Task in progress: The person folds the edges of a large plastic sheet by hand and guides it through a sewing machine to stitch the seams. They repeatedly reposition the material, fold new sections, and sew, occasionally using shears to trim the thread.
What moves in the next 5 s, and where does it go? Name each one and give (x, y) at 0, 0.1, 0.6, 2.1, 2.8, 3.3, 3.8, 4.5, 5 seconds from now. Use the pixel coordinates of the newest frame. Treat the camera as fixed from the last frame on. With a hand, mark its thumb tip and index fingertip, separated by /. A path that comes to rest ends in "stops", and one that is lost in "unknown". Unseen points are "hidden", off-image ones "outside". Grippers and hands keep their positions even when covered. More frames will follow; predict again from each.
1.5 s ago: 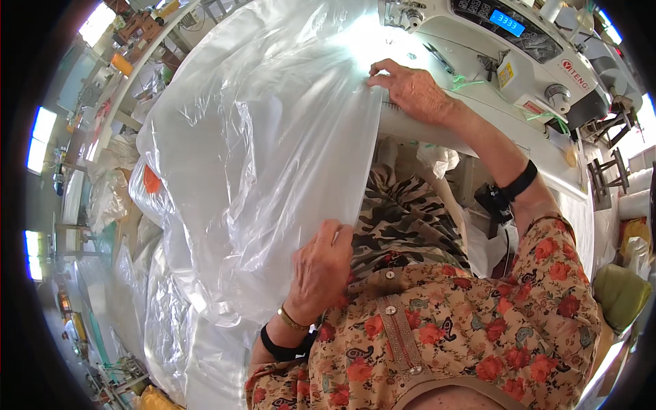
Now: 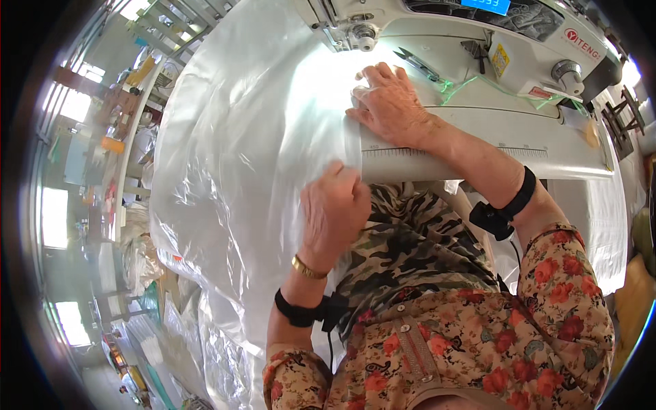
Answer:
large translucent white plastic sheet: (256, 169) (255, 169) (254, 195) (269, 184) (271, 177) (273, 178) (284, 182) (271, 210) (270, 210)
left hand: (353, 182)/(352, 184) (354, 153)/(351, 157) (276, 160)/(247, 142) (252, 129)/(232, 115) (251, 132)/(230, 118) (248, 132)/(230, 120) (244, 134)/(228, 121) (331, 249)/(323, 250) (310, 242)/(305, 240)
right hand: (353, 112)/(360, 98) (355, 110)/(361, 97) (366, 95)/(361, 82) (339, 212)/(340, 205) (343, 206)/(329, 193) (343, 222)/(331, 211) (397, 270)/(387, 273) (379, 248)/(372, 242) (380, 239)/(372, 232)

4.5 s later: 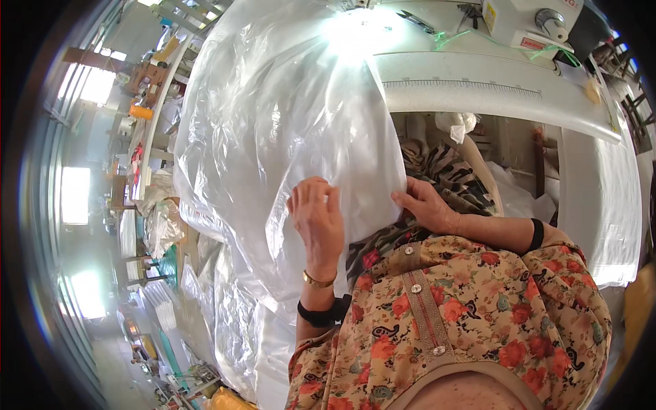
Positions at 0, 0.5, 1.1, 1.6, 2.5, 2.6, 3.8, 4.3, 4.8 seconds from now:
large translucent white plastic sheet: (285, 149) (284, 150) (283, 149) (284, 149) (256, 112) (256, 111) (271, 160) (267, 142) (267, 124)
left hand: (340, 189)/(332, 189) (321, 183)/(317, 182) (358, 192)/(352, 191) (377, 192)/(375, 190) (298, 177)/(298, 174) (297, 177)/(298, 175) (363, 204)/(361, 192) (367, 201)/(362, 175) (369, 151)/(366, 149)
right hand: (391, 196)/(386, 191) (392, 186)/(386, 181) (392, 189)/(390, 186) (393, 199)/(399, 200) (297, 188)/(296, 181) (285, 202)/(282, 195) (370, 58)/(363, 56) (362, 56)/(359, 46) (365, 58)/(371, 46)

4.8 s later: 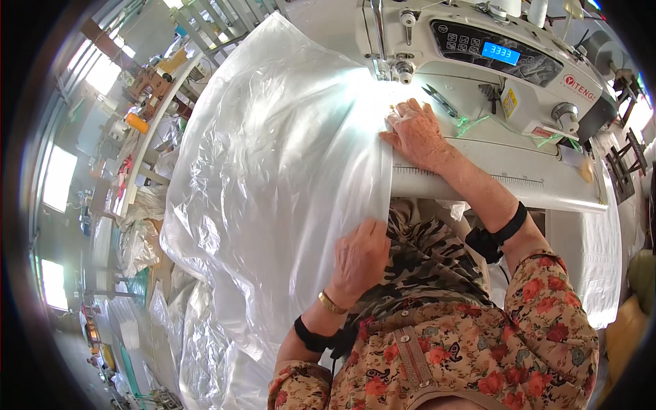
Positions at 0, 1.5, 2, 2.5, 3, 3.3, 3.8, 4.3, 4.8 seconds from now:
large translucent white plastic sheet: (279, 190) (275, 190) (281, 187) (278, 180) (280, 178) (282, 175) stops
left hand: (383, 236)/(380, 234) (294, 160)/(282, 143) (293, 154)/(283, 136) unknown
right hand: (387, 135)/(394, 122) (405, 194)/(398, 182) (346, 300)/(352, 302) (346, 215)/(338, 212) (365, 249)/(351, 247) (368, 243)/(357, 253) (342, 223)/(333, 220) (345, 232)/(337, 229) (323, 245)/(314, 238)

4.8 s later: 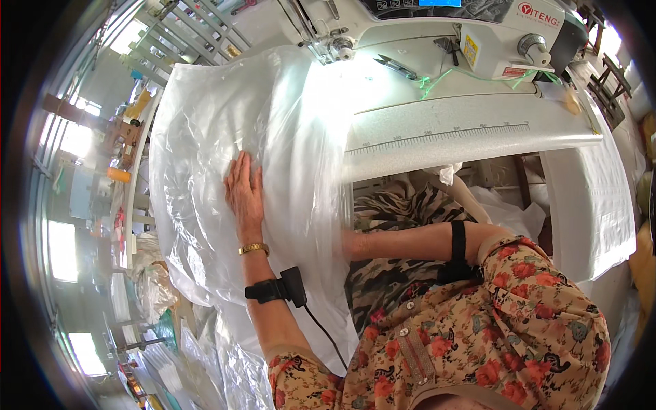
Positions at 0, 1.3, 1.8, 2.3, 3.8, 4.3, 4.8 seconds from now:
large translucent white plastic sheet: (254, 184) (265, 185) (273, 186) (278, 185) (280, 189) (267, 194) (283, 196)
right hand: (311, 246)/(301, 241) (349, 209)/(337, 200) (387, 226)/(380, 236) (383, 201)/(364, 206) (407, 266)/(394, 269) (353, 250)/(353, 261) (411, 228)/(400, 235)

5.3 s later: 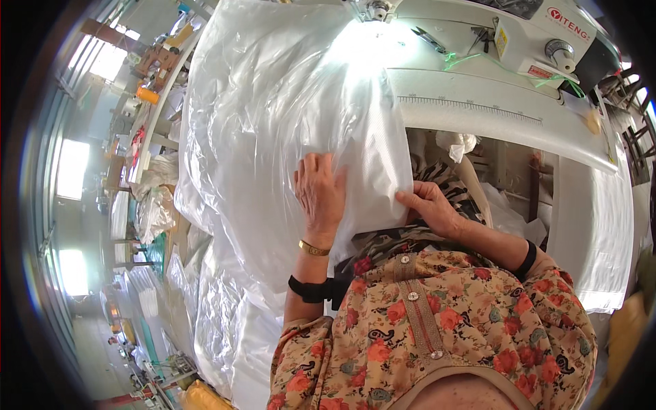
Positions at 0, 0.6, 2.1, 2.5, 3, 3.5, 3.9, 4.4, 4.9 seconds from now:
large translucent white plastic sheet: (287, 143) (289, 145) (290, 128) (287, 141) (281, 146) (272, 143) (285, 171) (291, 175) (289, 169)
left hand: (342, 170)/(332, 162) (363, 185)/(350, 168) (311, 164)/(312, 166) (384, 200)/(382, 202) (368, 197)/(357, 201) (351, 196)/(346, 197) (372, 211)/(373, 206) (372, 212)/(374, 193) (365, 209)/(364, 181)
right hand: (397, 193)/(388, 201) (402, 181)/(392, 184) (391, 197)/(384, 196) (391, 216)/(391, 215) (386, 216)/(381, 209) (302, 219)/(296, 212) (402, 117)/(387, 110) (385, 69)/(377, 67) (381, 68)/(376, 62)

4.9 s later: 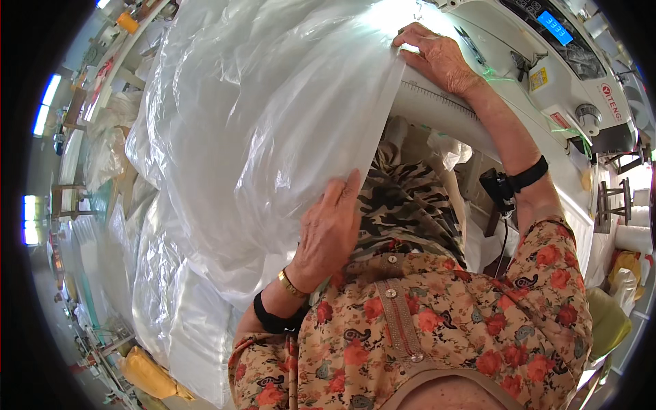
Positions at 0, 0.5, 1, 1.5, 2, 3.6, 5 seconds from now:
large translucent white plastic sheet: (266, 138) (279, 93) (272, 83) (261, 90) (261, 92) (248, 87) (242, 153)
small black thread shears: (472, 48) (472, 48) (472, 48) (472, 48) (472, 48) (421, 34) (471, 61)
left hand: (350, 206)/(358, 174) (372, 190)/(380, 180) (379, 135)/(381, 131) (401, 79)/(397, 78) (403, 55)/(399, 57) (369, 35)/(374, 30) (261, 265)/(229, 253)
right hand: (405, 53)/(402, 44) (405, 52)/(415, 44) (404, 56)/(415, 44) (407, 53)/(414, 45) (420, 54)/(421, 44) (422, 49)/(430, 52) (370, 42)/(367, 29)

